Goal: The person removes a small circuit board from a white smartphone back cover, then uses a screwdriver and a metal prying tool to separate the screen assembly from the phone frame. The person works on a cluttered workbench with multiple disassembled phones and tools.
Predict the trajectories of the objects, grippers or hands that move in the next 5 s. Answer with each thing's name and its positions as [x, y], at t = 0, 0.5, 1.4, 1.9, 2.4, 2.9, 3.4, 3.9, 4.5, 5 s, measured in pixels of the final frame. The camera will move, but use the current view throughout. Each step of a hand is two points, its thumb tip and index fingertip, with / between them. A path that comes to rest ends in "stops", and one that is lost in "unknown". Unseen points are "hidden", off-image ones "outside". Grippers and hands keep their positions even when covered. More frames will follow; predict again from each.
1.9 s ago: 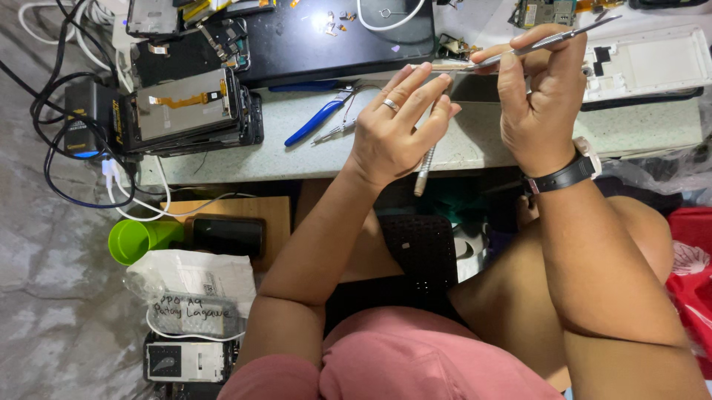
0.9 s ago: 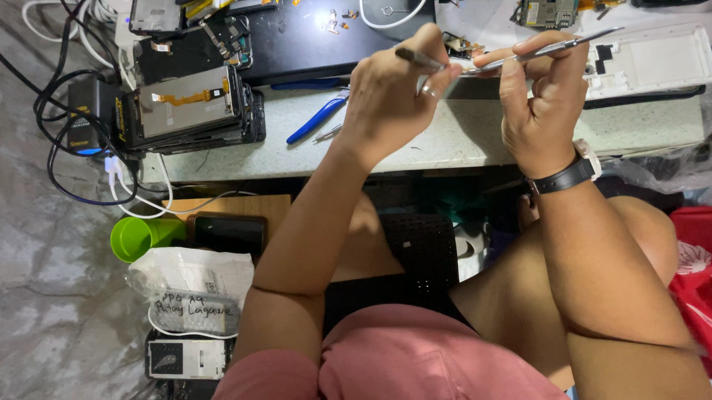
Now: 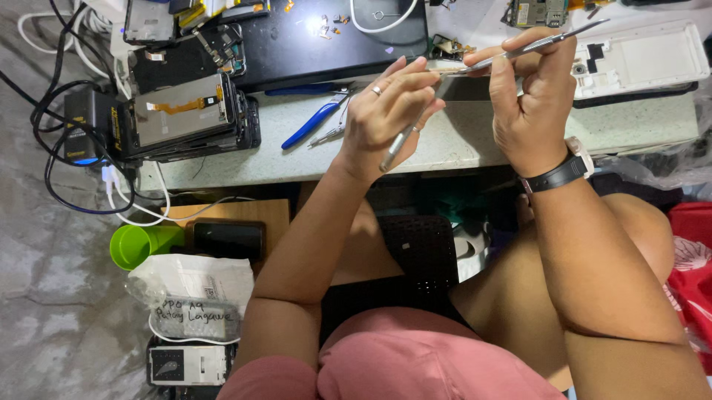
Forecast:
metal-handled craft knife: [403, 136] [410, 148] [420, 119] [423, 146] [418, 60] [389, 72] [392, 94] [398, 93] [388, 32] [389, 28]
left hand: [444, 101]/[430, 96] [449, 111]/[430, 105] [453, 89]/[432, 92] [459, 91]/[439, 91] [453, 72]/[430, 67] [434, 67]/[417, 66] [432, 88]/[418, 81] [434, 85]/[417, 85] [427, 55]/[405, 66] [428, 51]/[408, 58]

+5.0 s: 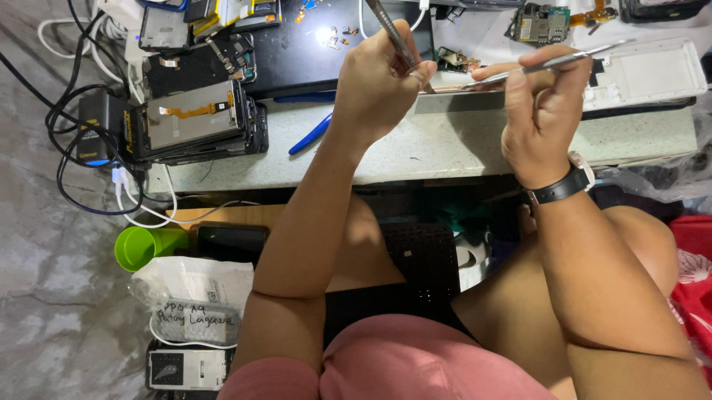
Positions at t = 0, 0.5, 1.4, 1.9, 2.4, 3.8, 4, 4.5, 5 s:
white smartphone: [483, 99] [478, 99] [473, 95] [470, 95] [468, 91] [468, 97] stops
double-ended metal prying tool: [547, 63] [531, 85] [521, 61] [520, 58] [524, 57] [524, 66] [522, 65] [522, 74] [518, 69]
metal-handled craft knife: [395, 38] [394, 38] [404, 33] [400, 34] [377, 105] [436, 171] [436, 155] [412, 74] [406, 151]
left hand: [433, 60]/[413, 67] [433, 61]/[414, 68] [433, 44]/[411, 46] [430, 46]/[410, 48] [423, 96]/[413, 91] [453, 116]/[432, 124] [453, 110]/[435, 113] [443, 79]/[421, 80] [441, 113]/[431, 107]
right hand: [514, 68]/[531, 64] [497, 90]/[516, 77] [493, 71]/[508, 63] [492, 67]/[507, 60] [492, 62]/[509, 59] [492, 70]/[506, 65] [496, 73]/[507, 68] [496, 79]/[508, 72] [492, 73]/[508, 69]

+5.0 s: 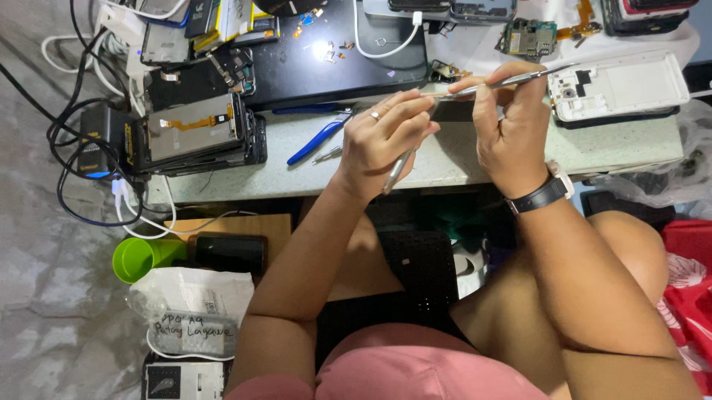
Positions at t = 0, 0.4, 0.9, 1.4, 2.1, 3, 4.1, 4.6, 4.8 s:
white smartphone: [463, 108] [462, 111] [464, 109] [483, 106] [478, 113] [461, 110] [462, 95] [465, 102] [463, 93]
double-ended metal prying tool: [507, 82] [506, 86] [517, 91] [547, 83] [528, 100] [501, 119] [512, 77] [515, 72] [514, 71]
metal-handled craft knife: [402, 160] [411, 142] [403, 69] [407, 56] [408, 62] [409, 88] [373, 91] [459, 89] [432, 52]
left hand: [435, 124]/[425, 118] [438, 117]/[423, 115] [438, 90]/[414, 91] [442, 88]/[413, 87] [440, 95]/[411, 92] [438, 102]/[413, 100] [414, 88]/[401, 92] [431, 86]/[440, 74] [438, 75]/[431, 58]
right hand: [483, 85]/[497, 82] [483, 88]/[496, 79] [489, 93]/[500, 89] [517, 82]/[530, 80] [494, 104]/[510, 95] [475, 112]/[487, 100] [484, 80]/[497, 75] stops

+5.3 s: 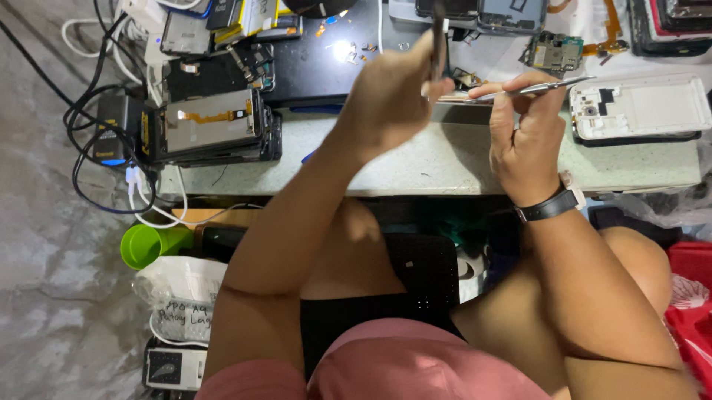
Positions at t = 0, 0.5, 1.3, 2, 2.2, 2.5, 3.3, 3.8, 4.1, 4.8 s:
white smartphone: [481, 110] [478, 111] [478, 113] [478, 111] [473, 110] [474, 109] [480, 117] [479, 125] [483, 126] [474, 118]
double-ended metal prying tool: [530, 89] [532, 86] [533, 85] [530, 86] [529, 86] [530, 87] [536, 106] [537, 115] [550, 113] [482, 116]
metal-handled craft knife: [438, 47] [438, 41] [427, 48] [407, 55] [378, 73] [376, 63] [389, 66] [383, 72] [385, 83] [378, 72]
left hand: [447, 84]/[434, 69] [454, 67]/[436, 44] [447, 79]/[427, 71] [443, 81]/[417, 74] [425, 86]/[403, 88] [419, 75]/[404, 82] [425, 87]/[406, 90] [423, 100]/[403, 100] [425, 108]/[403, 106] [419, 96]/[401, 96]
right hand: [501, 91]/[515, 89] [500, 91]/[514, 89] [501, 87]/[515, 86] [499, 88]/[513, 85] [497, 89]/[512, 87] [499, 93]/[512, 89] [501, 112]/[515, 109] [501, 116]/[513, 114] [510, 118]/[527, 108] [462, 121]/[469, 108]

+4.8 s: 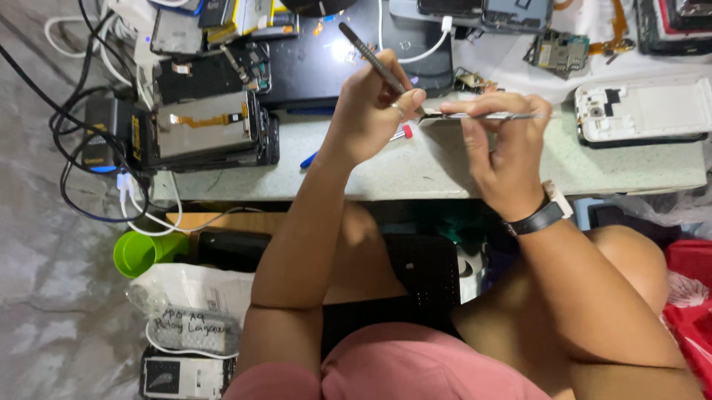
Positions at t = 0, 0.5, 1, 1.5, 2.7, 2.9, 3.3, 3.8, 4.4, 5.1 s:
white smartphone: [481, 118] [493, 113] [514, 98] [530, 91] [495, 103] [494, 102] [493, 99] [488, 105] [486, 107] [495, 110]
double-ended metal prying tool: [489, 116] [479, 108] [621, 65] [652, 67] [608, 63] [608, 63] [599, 60] [598, 64] [600, 64] [607, 57]
metal-handled craft knife: [379, 68] [396, 67] [467, 24] outside [511, 11] [506, 14] [498, 21] [492, 26] stops
left hand: [422, 93]/[403, 93] [439, 85]/[415, 86] [511, 32]/[484, 26] outside outside outside outside/[495, 6] outside outside outside
right hand: [469, 121]/[476, 108] [456, 110]/[470, 102] [591, 70]/[613, 59] [628, 67]/[629, 60] [588, 57]/[592, 56] [584, 57]/[589, 56] [583, 55]/[586, 56] [581, 59]/[587, 57] [587, 59]/[585, 60] [594, 57]/[596, 55]

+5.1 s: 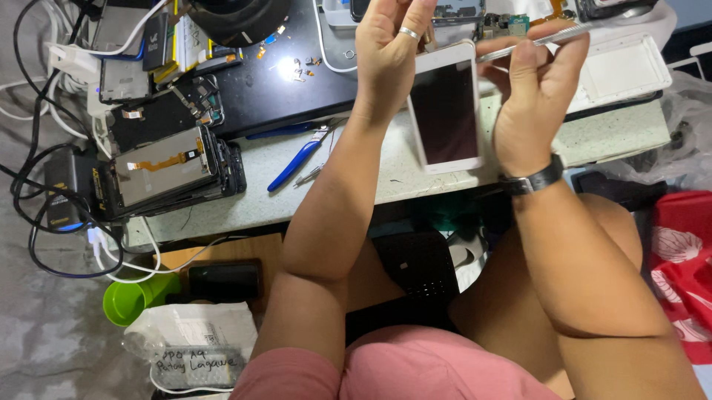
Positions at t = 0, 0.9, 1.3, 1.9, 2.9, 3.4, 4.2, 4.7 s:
white smartphone: [445, 109] [448, 113] [465, 119] [440, 143] [432, 153] stops
double-ended metal prying tool: [540, 41] [569, 29] [563, 66] [562, 141] [547, 168] [546, 171] [541, 172] [548, 174]
metal-handled craft knife: [429, 30] outside [476, 157] [436, 277] [423, 276] [423, 277] [430, 273] [415, 280]
left hand: outside [427, 7]/[428, 8] [465, 124]/[463, 99] [465, 220]/[450, 224] [444, 228]/[440, 230] [443, 232]/[443, 232] stops
right hand: [526, 43]/[530, 40] [544, 30]/[546, 28] [565, 70]/[555, 60] [557, 147]/[541, 144] [533, 171]/[517, 169] [532, 174]/[517, 171] [528, 171]/[517, 169] [540, 172]/[525, 167]

